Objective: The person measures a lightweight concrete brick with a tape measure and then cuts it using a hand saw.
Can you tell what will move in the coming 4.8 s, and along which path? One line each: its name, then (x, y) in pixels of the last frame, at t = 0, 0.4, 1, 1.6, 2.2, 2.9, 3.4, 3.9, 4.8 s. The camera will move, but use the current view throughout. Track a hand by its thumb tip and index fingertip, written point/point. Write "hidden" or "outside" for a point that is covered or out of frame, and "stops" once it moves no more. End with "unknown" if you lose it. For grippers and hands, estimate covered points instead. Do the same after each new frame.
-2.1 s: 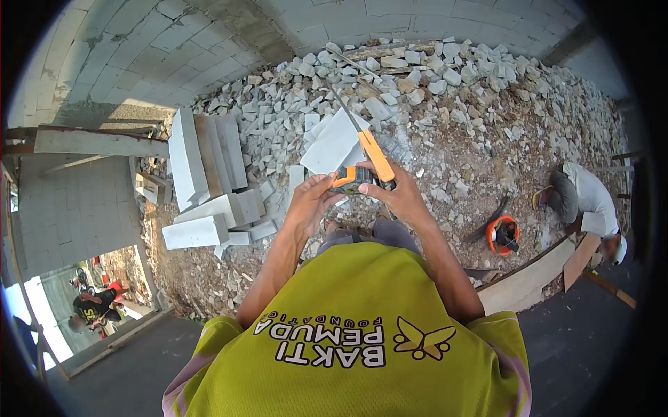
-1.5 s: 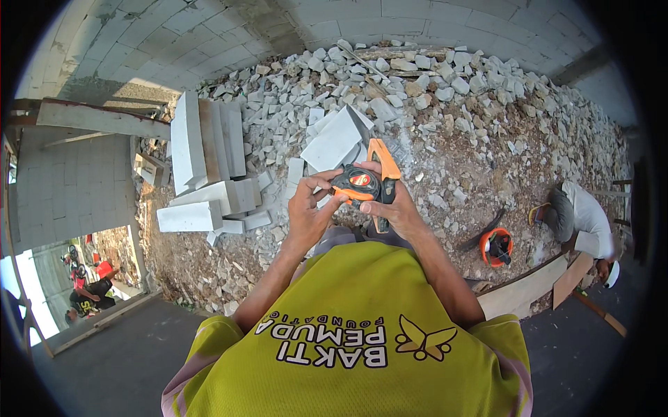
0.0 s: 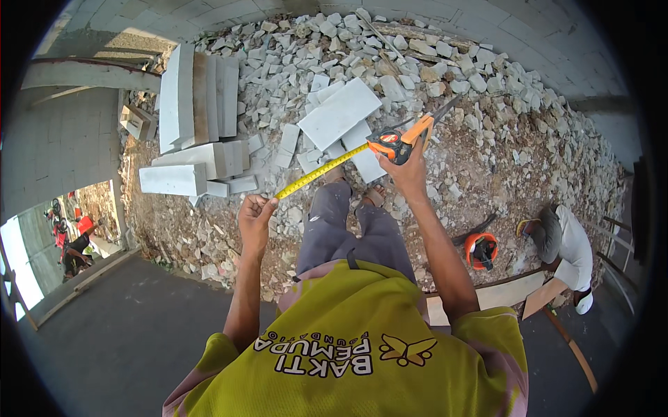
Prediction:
orange and black tape measure: (387, 145) (450, 145) (470, 122) (464, 138) (471, 132) (423, 118) (408, 107) (406, 108) (386, 112)
hand saw with orange handle: (426, 122) (489, 128) (512, 97) (492, 120) (499, 114) (454, 99) (435, 88) (431, 89) (407, 90)
left hand: (274, 200)/(265, 204) (305, 171)/(304, 173) (295, 150)/(295, 153) (284, 151)/(280, 151) (290, 147)/(283, 146) (233, 170)/(239, 162) (214, 187)/(206, 182) (222, 189)/(216, 186) (242, 201)/(265, 183)
right hand: (380, 157)/(403, 134) (438, 152)/(467, 142) (461, 133)/(493, 119) (454, 139)/(481, 134) (466, 132)/(493, 131) (417, 117)/(447, 116) (401, 107)/(431, 102) (397, 109)/(426, 104) (374, 117)/(408, 104)

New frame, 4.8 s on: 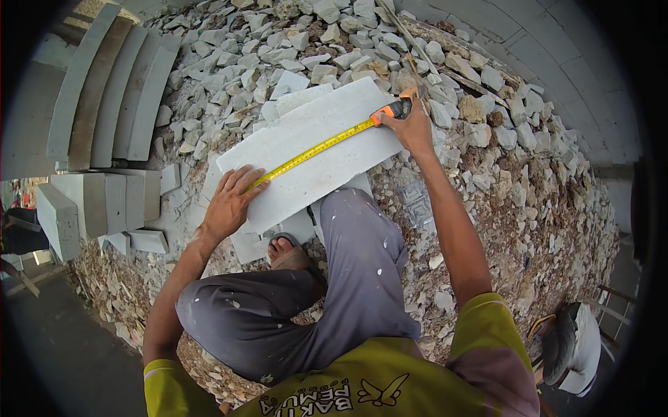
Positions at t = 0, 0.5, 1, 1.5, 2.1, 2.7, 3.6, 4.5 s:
orange and black tape measure: (387, 113) (393, 103) (383, 101) (374, 105) stops
hand saw with orange handle: (408, 91) (414, 81) (402, 76) (391, 80) (389, 80) (391, 82) stops
left hand: (243, 201)/(266, 183) (261, 189)/(262, 181) (261, 186)/(268, 174) (273, 176)/(287, 164) (286, 165)/(294, 156) (289, 163)/(311, 150) (294, 160)/(317, 148) (294, 158)/(326, 143)
right hand: (375, 117)/(409, 104) (382, 107)/(414, 94) (374, 106)/(409, 84) (362, 112)/(394, 94) stops

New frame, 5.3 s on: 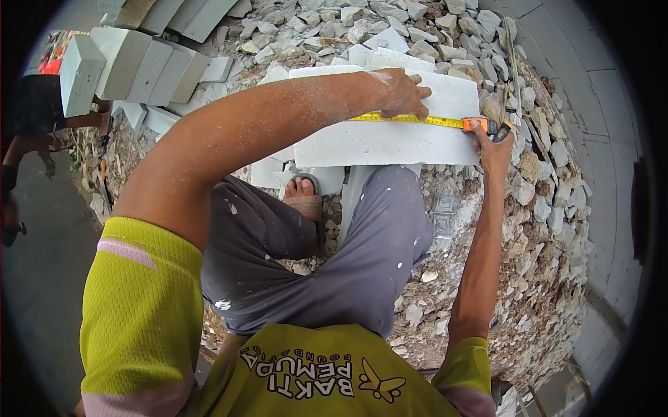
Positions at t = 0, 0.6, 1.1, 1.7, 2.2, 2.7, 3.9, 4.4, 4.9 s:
left hand: (384, 113)/(422, 121) (382, 112)/(426, 122) (379, 112)/(426, 120) (381, 113)/(426, 119) (384, 110)/(430, 119) (390, 113)/(430, 122) (377, 117)/(433, 122) (412, 123)/(439, 123) (413, 120)/(444, 124)

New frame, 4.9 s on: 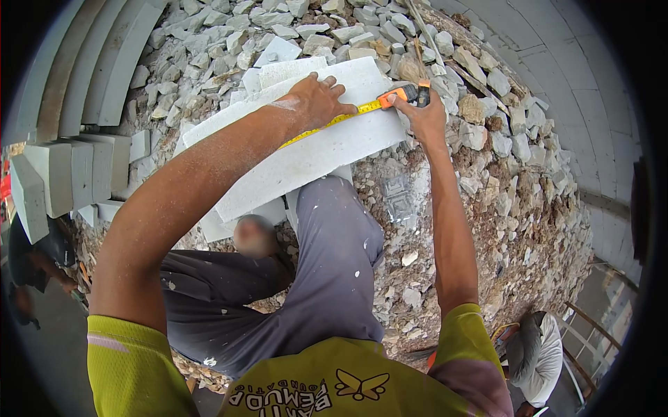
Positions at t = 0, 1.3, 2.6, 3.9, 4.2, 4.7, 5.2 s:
right hand: (389, 99)/(413, 98) (396, 99)/(423, 96) (383, 105)/(416, 103) (379, 106)/(415, 101) stops

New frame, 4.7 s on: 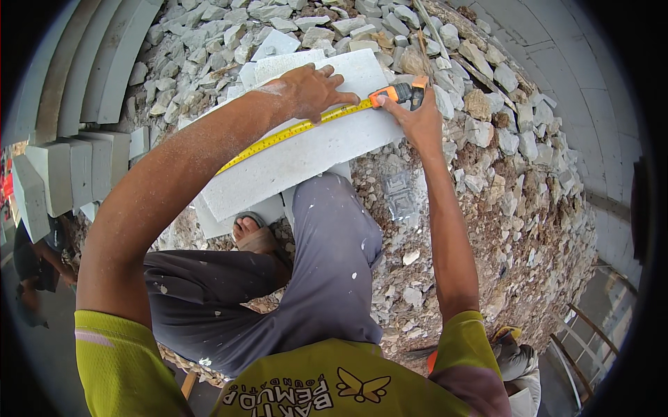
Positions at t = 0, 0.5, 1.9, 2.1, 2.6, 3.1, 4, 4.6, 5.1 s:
hand saw with orange handle: (420, 79) (422, 80) (414, 81) (413, 81) (411, 81) (454, 88) (385, 132) (384, 136) (381, 139)
left hand: (316, 122)/(356, 102) (317, 124)/(353, 106) (315, 125)/(323, 113) stops
right hand: (377, 101)/(418, 94) (377, 101)/(419, 95) (369, 104)/(412, 97) (367, 106)/(409, 99) (374, 104)/(409, 100) (456, 127)/(456, 127) (398, 178)/(399, 171) (392, 181)/(391, 186) (387, 185)/(386, 185)

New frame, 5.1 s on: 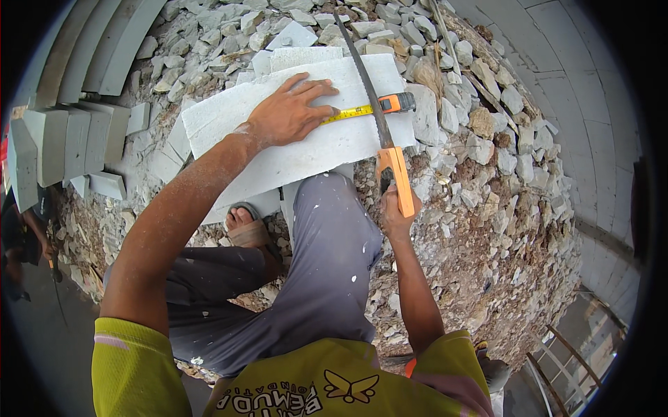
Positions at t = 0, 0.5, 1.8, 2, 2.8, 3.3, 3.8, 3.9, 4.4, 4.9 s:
hand saw with orange handle: (387, 144) (386, 144) (380, 144) (378, 143) (378, 146) (384, 142) (386, 115) (385, 129) (386, 109) (384, 112)
right hand: (387, 190)/(386, 190) (388, 189)/(386, 194) (384, 190)/(383, 188) (383, 190)/(382, 188) (382, 193)/(381, 191) (387, 194)/(385, 193) (392, 172)/(391, 180) (393, 183)/(392, 192) (397, 156)/(396, 161) (389, 160)/(389, 166)

